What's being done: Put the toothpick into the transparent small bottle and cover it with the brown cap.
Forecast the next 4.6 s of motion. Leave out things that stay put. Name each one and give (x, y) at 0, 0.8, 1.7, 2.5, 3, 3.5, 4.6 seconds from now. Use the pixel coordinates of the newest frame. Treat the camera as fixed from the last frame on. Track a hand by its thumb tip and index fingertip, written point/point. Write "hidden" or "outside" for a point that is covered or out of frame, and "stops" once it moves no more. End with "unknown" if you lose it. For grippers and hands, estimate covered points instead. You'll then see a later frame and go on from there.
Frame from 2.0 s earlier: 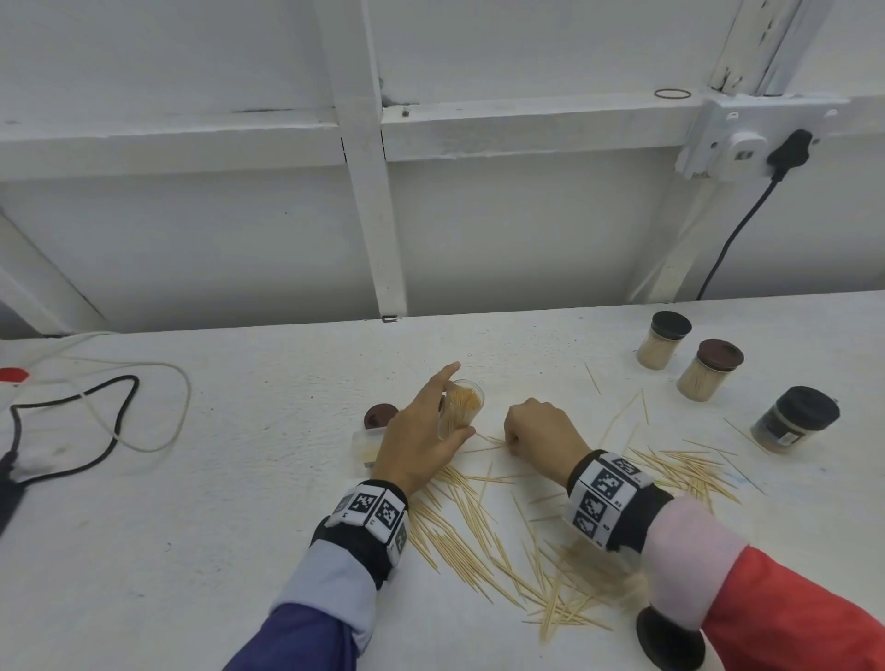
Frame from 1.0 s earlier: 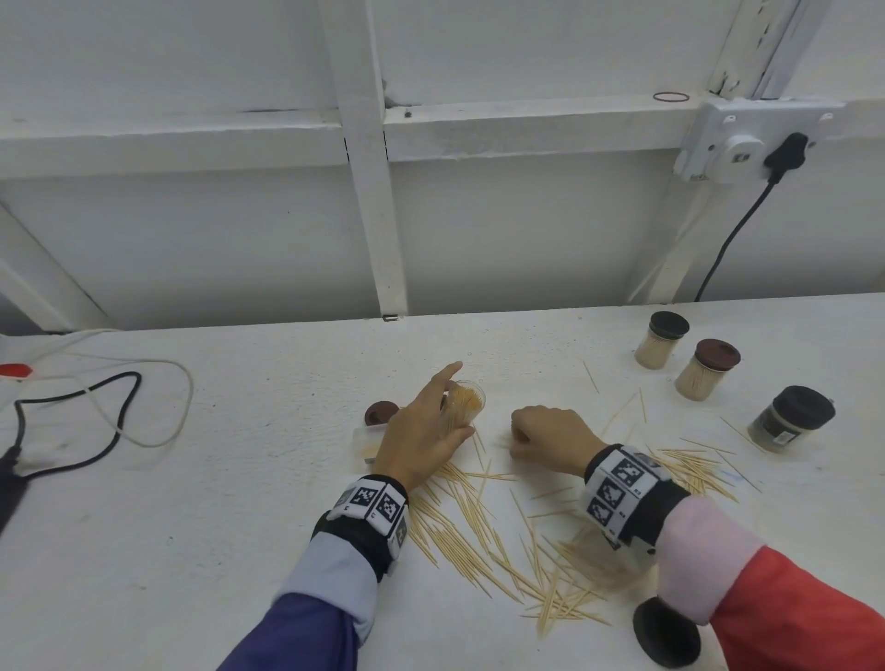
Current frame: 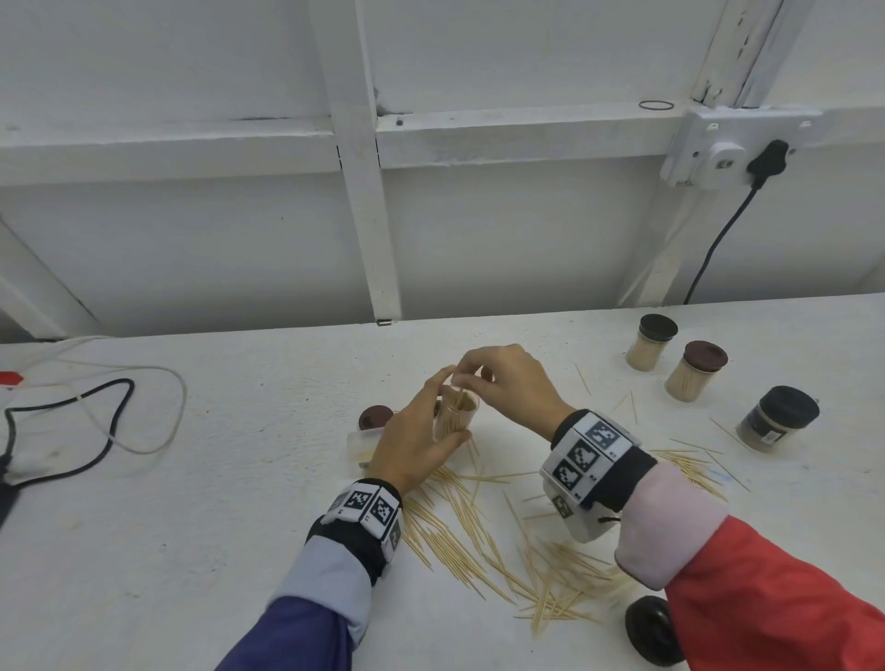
small clear toothpick bottle: (455, 412) (454, 412) (450, 407) (458, 414) (456, 411) (451, 406) (348, 369)
left hand: (470, 432)/(450, 367) (472, 428)/(447, 364) (466, 428)/(444, 366) (467, 435)/(458, 379) (476, 428)/(450, 366) (473, 421)/(434, 354) (374, 385)/(336, 335)
right hand: (456, 376)/(457, 381) (485, 401)/(457, 400) (498, 462)/(501, 467) (469, 395)/(467, 398) (459, 376)/(451, 373) (458, 406)/(443, 379) (409, 410)/(379, 391)

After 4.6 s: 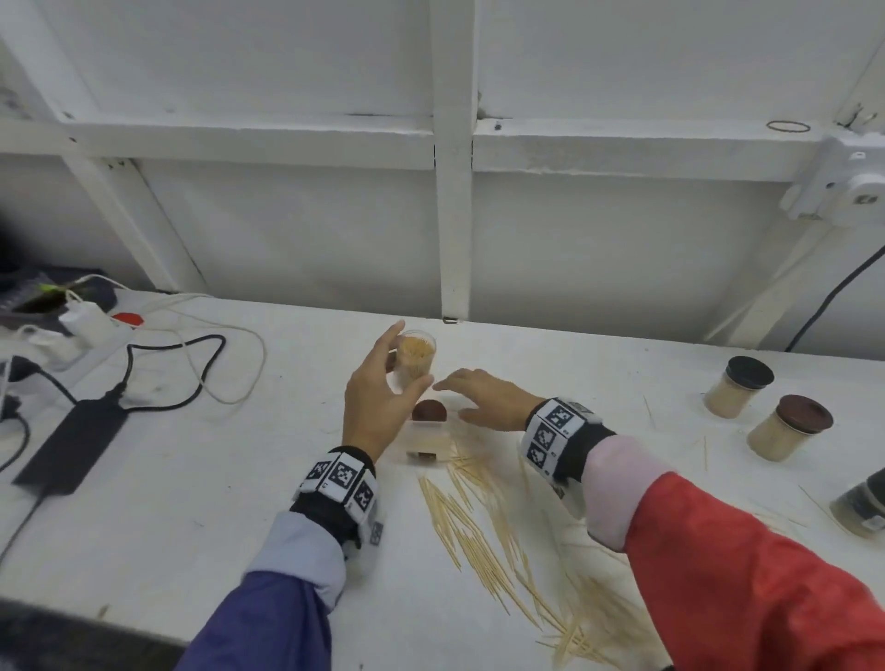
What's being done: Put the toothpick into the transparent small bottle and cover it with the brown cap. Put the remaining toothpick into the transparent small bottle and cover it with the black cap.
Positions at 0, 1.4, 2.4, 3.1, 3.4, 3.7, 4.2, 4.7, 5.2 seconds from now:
small clear toothpick bottle: (412, 360) (468, 386) (612, 362) (663, 374) (685, 379) stops
brown cap: (430, 411) (482, 366) (629, 337) (678, 352) (700, 359) stops
small clear bottle with black label: (429, 444) hidden (433, 425) (429, 425) (415, 398) (408, 396) (405, 400) (413, 393) (422, 406)
left hand: (432, 379)/(405, 326) (486, 402)/(481, 361) (432, 417)/(453, 390) (438, 439)/(449, 413) (421, 417)/(422, 375) (422, 415)/(411, 377) (419, 420)/(408, 378) (415, 415)/(420, 375) (425, 421)/(438, 389)
right hand: (462, 410)/(436, 386) (488, 384)/(468, 348) (613, 358)/(614, 331) (675, 370)/(689, 352) (564, 381)/(562, 348) (454, 473)/(474, 415) (471, 454)/(462, 438) (487, 446)/(483, 453) (489, 444)/(485, 454)

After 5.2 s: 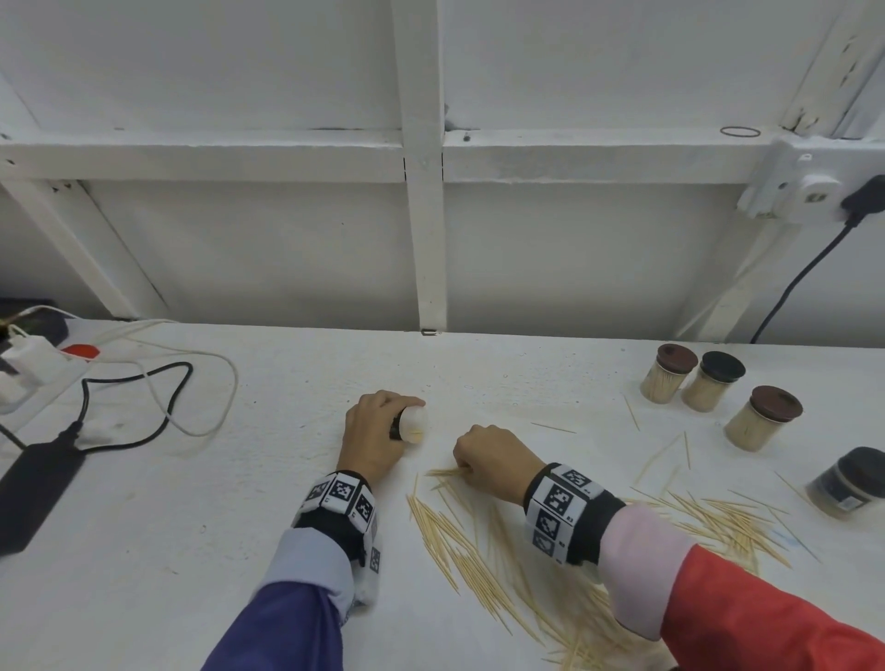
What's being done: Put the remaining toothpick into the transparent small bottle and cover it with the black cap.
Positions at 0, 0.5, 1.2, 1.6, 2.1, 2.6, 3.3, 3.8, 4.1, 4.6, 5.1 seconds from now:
small clear bottle with black label: (408, 425) (420, 426) (425, 426) (424, 420) (423, 418) (415, 410) (418, 413) (421, 412) (421, 413) (424, 417) (429, 415)
small bunch of toothpicks: (448, 472) (469, 457) (452, 426) (447, 415) (437, 408) (430, 406) hidden hidden hidden hidden hidden
small bunch of toothpicks: hidden hidden hidden hidden hidden (476, 483) (460, 491) (457, 499) (456, 501) (460, 505) (471, 471)
left hand: (411, 438)/(422, 404) (422, 440)/(436, 407) (420, 443)/(440, 408) (420, 443)/(432, 399) (424, 441)/(429, 400) (418, 432)/(420, 388) (419, 433)/(424, 391) (419, 435)/(426, 393) (418, 436)/(426, 394) (422, 438)/(431, 396) (435, 441)/(432, 396)
right hand: (478, 457)/(475, 467) (483, 465)/(483, 469) (445, 420)/(448, 429) (437, 421)/(439, 419) (450, 410)/(431, 401) (472, 383)/(448, 386) (472, 500)/(458, 483) (472, 501)/(467, 495) (481, 490)/(479, 494) (489, 483)/(488, 495) (482, 471)/(474, 476)

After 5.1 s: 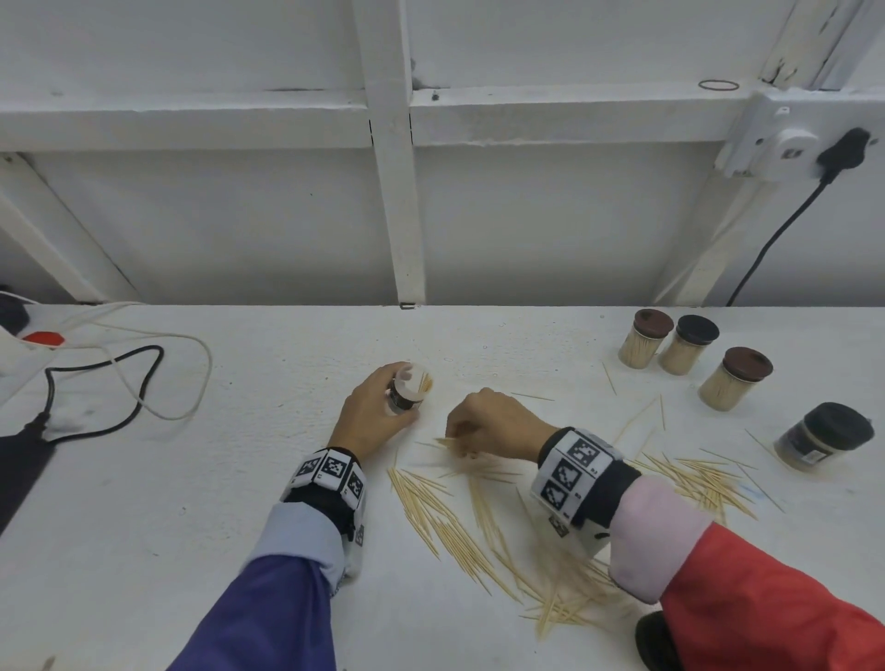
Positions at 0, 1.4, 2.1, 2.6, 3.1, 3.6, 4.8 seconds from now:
small clear bottle with black label: (408, 389) (397, 383) (391, 382) (398, 384) (387, 371) (395, 385) (425, 391)
small bunch of toothpicks: (451, 443) (411, 378) hidden hidden hidden hidden hidden
single toothpick: hidden (442, 416) (439, 416) (421, 360) hidden hidden hidden
left hand: (415, 414)/(411, 370) (401, 401)/(401, 366) (397, 403)/(393, 367) (404, 404)/(402, 367) (397, 393)/(387, 353) (379, 402)/(395, 363) (422, 414)/(428, 371)
right hand: (461, 442)/(454, 447) (471, 372)/(475, 364) (457, 406)/(443, 409) (429, 341)/(416, 341) (439, 372)/(414, 365) (455, 375)/(447, 372) (471, 460)/(492, 463)

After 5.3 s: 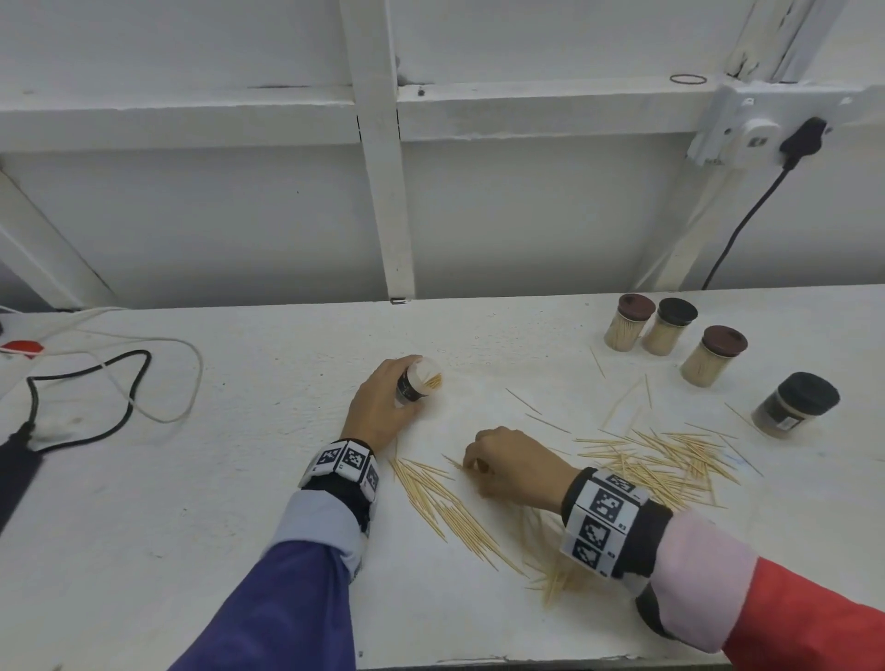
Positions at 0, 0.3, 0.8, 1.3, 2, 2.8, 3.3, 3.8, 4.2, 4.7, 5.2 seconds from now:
small bunch of toothpicks: (469, 470) (467, 473) (473, 481) (476, 481) (450, 382) (444, 374) (441, 380) hidden hidden hidden hidden
left hand: (417, 402)/(419, 360) (417, 403)/(420, 361) (419, 406)/(423, 363) (420, 406)/(425, 364) (420, 407)/(427, 365) (434, 407)/(429, 364) (425, 403)/(432, 364) (407, 398)/(426, 364) (416, 401)/(430, 365) (428, 397)/(432, 365) (430, 398)/(431, 367)
right hand: (481, 477)/(465, 462) (480, 492)/(466, 471) (506, 470)/(506, 482) (498, 473)/(500, 482) (453, 383)/(457, 390) (441, 365)/(443, 361) (462, 358)/(460, 357) (484, 398)/(481, 398) (451, 380)/(448, 380) (532, 407)/(509, 404) (490, 508)/(496, 462)

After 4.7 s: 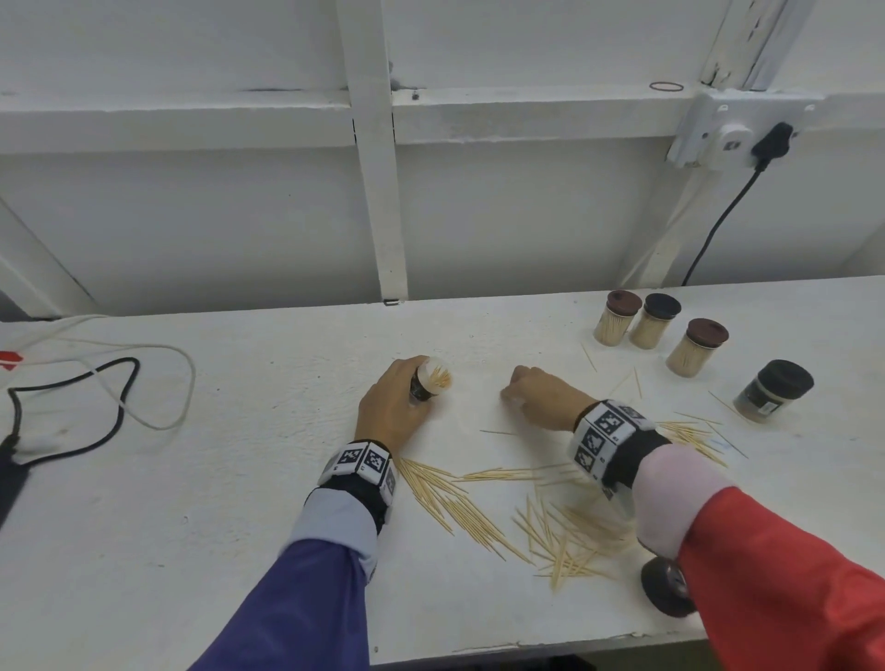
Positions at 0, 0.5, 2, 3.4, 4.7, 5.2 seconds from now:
small clear bottle with black label: (429, 380) (429, 380) (436, 385) (358, 391) (394, 404) (387, 400)
small bunch of toothpicks: (499, 473) (492, 473) (477, 375) (367, 383) hidden hidden
bunch of toothpicks: (437, 493) (437, 493) (437, 493) (415, 480) (412, 356) (386, 376)
left hand: (428, 394)/(431, 363) (430, 396)/(429, 365) (436, 405)/(439, 367) (370, 412)/(358, 376) (402, 429)/(398, 387) (403, 418)/(391, 380)
right hand: (529, 402)/(507, 400) (494, 500)/(497, 456) (494, 381)/(496, 379) (410, 497)/(423, 464) (413, 357)/(411, 359) (384, 378)/(383, 376)

